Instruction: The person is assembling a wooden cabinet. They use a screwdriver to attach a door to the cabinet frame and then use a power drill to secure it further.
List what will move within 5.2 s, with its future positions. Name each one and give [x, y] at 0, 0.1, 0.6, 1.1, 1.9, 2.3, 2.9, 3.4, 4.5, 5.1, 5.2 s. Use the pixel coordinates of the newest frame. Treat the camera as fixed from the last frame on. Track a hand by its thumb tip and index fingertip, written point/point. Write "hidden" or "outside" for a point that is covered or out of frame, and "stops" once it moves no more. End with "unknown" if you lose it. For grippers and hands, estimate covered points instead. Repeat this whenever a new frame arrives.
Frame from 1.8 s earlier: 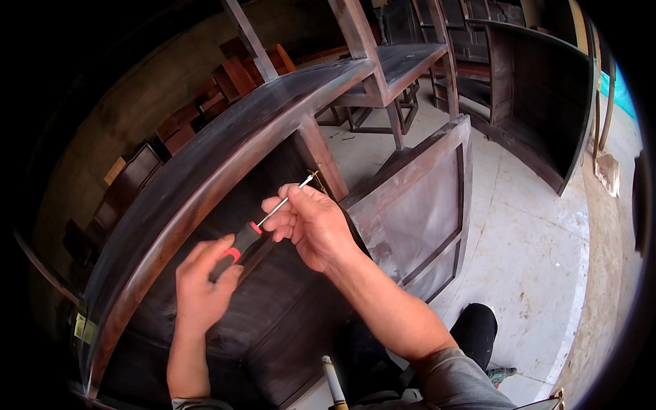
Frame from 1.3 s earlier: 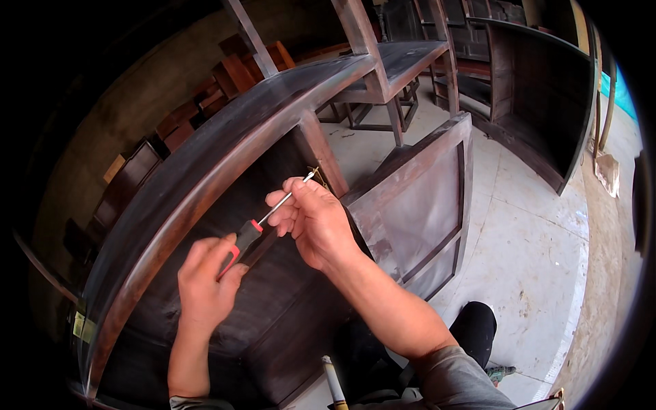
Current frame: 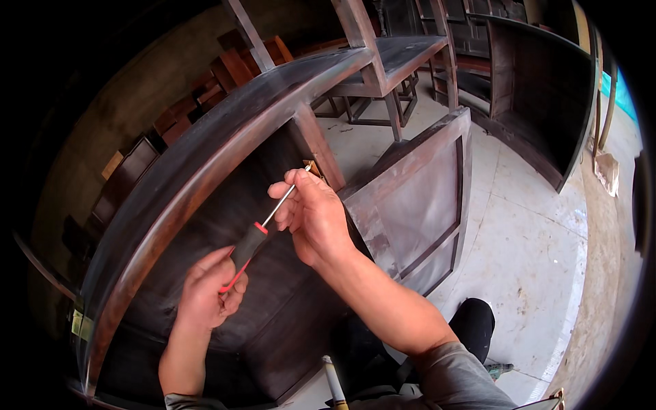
red and black screwdriver: [260, 228] [253, 221] [255, 224] [256, 230] [253, 220] [256, 220] [257, 224] [262, 224] [258, 221] [252, 216] [256, 221]
left hand: [226, 261]/[241, 250] [229, 267]/[227, 236] [208, 252]/[232, 240] [229, 265]/[232, 243] [235, 267]/[226, 235] [237, 262]/[228, 231] [231, 263]/[240, 240] [248, 266]/[247, 236] [242, 258]/[236, 230] [231, 248]/[227, 223] [236, 254]/[236, 232]

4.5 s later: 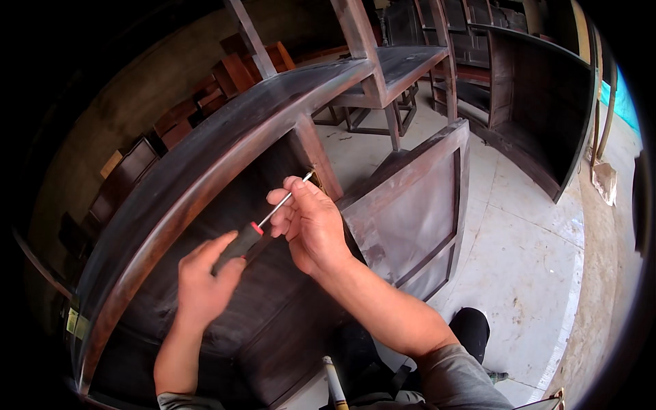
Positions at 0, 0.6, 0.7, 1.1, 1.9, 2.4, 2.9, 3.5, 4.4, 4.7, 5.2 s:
red and black screwdriver: [256, 229] [250, 223] [254, 229] [251, 226] [254, 221] [257, 221] [255, 220] [251, 222] [315, 206] [304, 177] [302, 171]
dark wooden cabinet door: [409, 217] [409, 217] [409, 217] [409, 217] [409, 217] [409, 217] [409, 217] [409, 217] [406, 238] [401, 230] [401, 225]
left hand: [239, 265]/[234, 236] [229, 254]/[225, 229] [234, 260]/[233, 239] [233, 259]/[228, 231] [229, 247]/[227, 222] [234, 247]/[239, 230] [233, 247]/[235, 224] [232, 244]/[233, 223] [321, 200]/[312, 192] [315, 174]/[305, 174] [314, 168]/[308, 172]
right hand: [300, 179]/[287, 185] [299, 176]/[286, 181] [298, 178]/[286, 183] [296, 179]/[283, 184] [298, 178]/[284, 183] [302, 176]/[287, 182] [299, 179]/[285, 183] [297, 178]/[282, 183] [371, 212]/[380, 171] stops

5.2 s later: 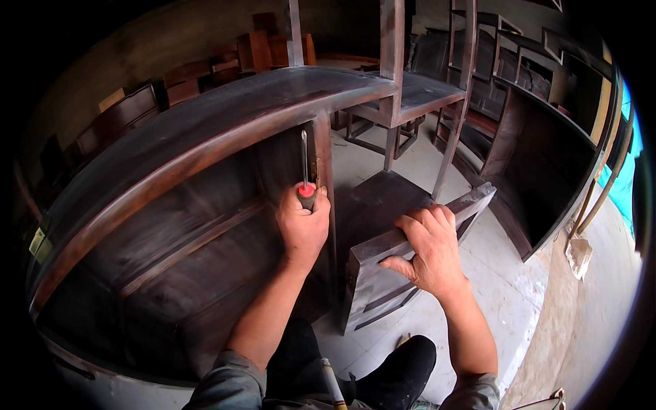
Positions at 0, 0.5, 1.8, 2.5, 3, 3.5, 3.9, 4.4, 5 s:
red and black screwdriver: [305, 189] [311, 193] [347, 319] [341, 301] [322, 226] [331, 216] [328, 220] [325, 225] [328, 232]
dark wooden cabinet door: [398, 275] [397, 277] [406, 270] [404, 231] [386, 212] [391, 205] [388, 201] [384, 198] [381, 196]
left hand: [320, 189]/[313, 192] [323, 194]/[314, 191] [355, 322]/[350, 309] [355, 304]/[345, 288] [336, 231]/[323, 206] [345, 219]/[333, 193] [341, 217]/[333, 195] [338, 220]/[331, 201] [337, 229]/[329, 201]
right hand: [381, 265]/[404, 223] [382, 266]/[404, 224] [426, 261]/[447, 216] [421, 179]/[451, 145] [420, 120]/[454, 105] [416, 125]/[445, 106] [415, 126]/[448, 110] [411, 133]/[442, 111] [405, 145]/[435, 120]

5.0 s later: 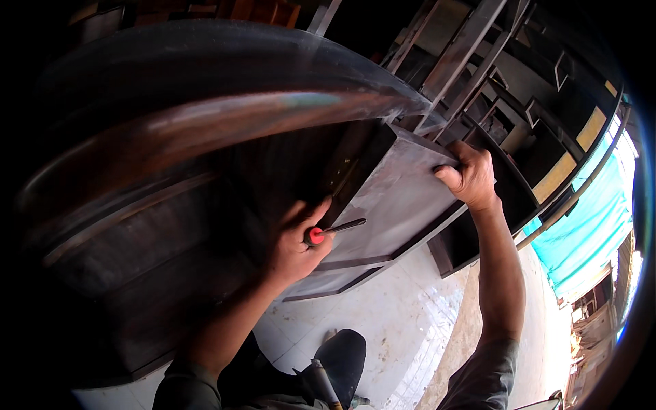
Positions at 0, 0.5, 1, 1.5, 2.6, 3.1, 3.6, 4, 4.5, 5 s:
red and black screwdriver: [318, 235] [287, 274] [266, 281] [260, 274] [272, 268] [279, 271] [278, 292] [175, 352] [190, 360] [179, 350]
dark wooden cabinet door: [390, 211] [379, 214] [386, 238] [409, 274] [382, 305] [378, 319] [351, 329] [261, 313] [214, 236] [202, 219]
left hand: [327, 232]/[329, 201] [292, 268]/[288, 254] [282, 282]/[276, 279] [275, 279]/[271, 273] [278, 278]/[277, 271] [290, 278]/[287, 273] [272, 306]/[273, 296] [200, 358]/[197, 339] [202, 351]/[193, 349] [192, 343]/[182, 339]

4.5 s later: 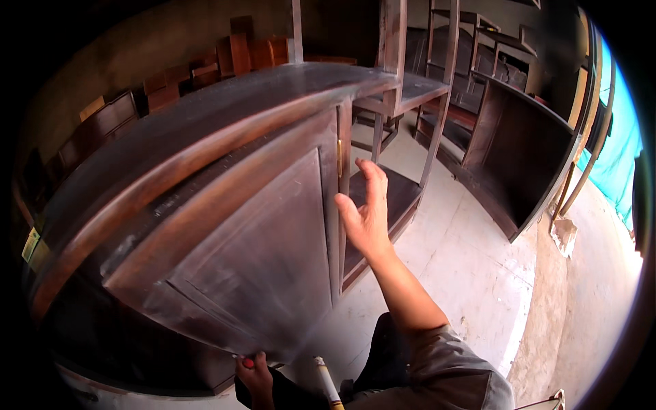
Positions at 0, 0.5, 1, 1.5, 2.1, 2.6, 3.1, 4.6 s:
red and black screwdriver: [248, 362] [241, 358] [236, 360] [241, 374] [230, 371] [228, 363] [235, 354] [382, 242]
dark wooden cabinet door: [256, 251] [240, 237] [229, 241] [217, 285] [225, 285] [195, 253] [214, 252] [243, 248]
left hand: [259, 353]/[251, 352] [253, 350]/[244, 348] [249, 352]/[239, 349] [254, 363]/[244, 358] [242, 359]/[229, 353] [239, 354]/[230, 349] [247, 346]/[235, 336] [143, 358]/[151, 349]
right hand: [331, 202]/[359, 168] [320, 241]/[334, 215] [322, 241]/[336, 214] [344, 295]/[341, 295] [331, 305]/[333, 300] [331, 300]/[326, 299] [340, 293]/[329, 295] [366, 247]/[367, 249]

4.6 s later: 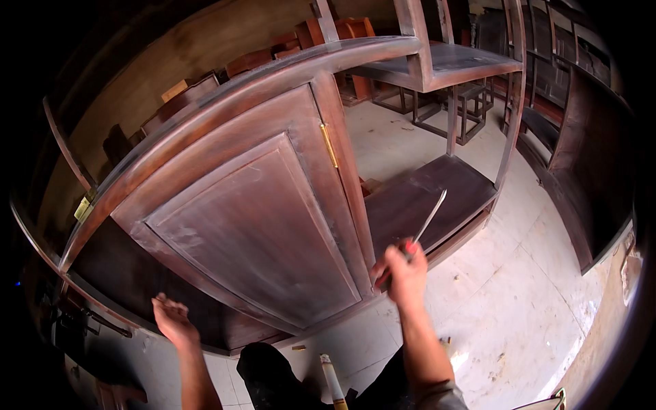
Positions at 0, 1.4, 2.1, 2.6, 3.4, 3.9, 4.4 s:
red and black screwdriver: [411, 246] [392, 221] [394, 293] [392, 271] [385, 245] [400, 252] [441, 303]
dark wooden cabinet door: [251, 225] [253, 218] [246, 217] [258, 220] [266, 239] [271, 264] [297, 268]
left hand: [154, 300]/[163, 295] [169, 264]/[174, 252] [199, 281]/[198, 267] [210, 285]/[211, 268] [235, 328]/[225, 306] [259, 367]/[260, 344] [314, 366]/[326, 346]
right hand: [389, 249]/[392, 251] [375, 220]/[373, 222] [382, 289]/[383, 289] [379, 270]/[385, 263] [369, 245]/[376, 235] [381, 256]/[386, 247] [411, 310]/[415, 294]

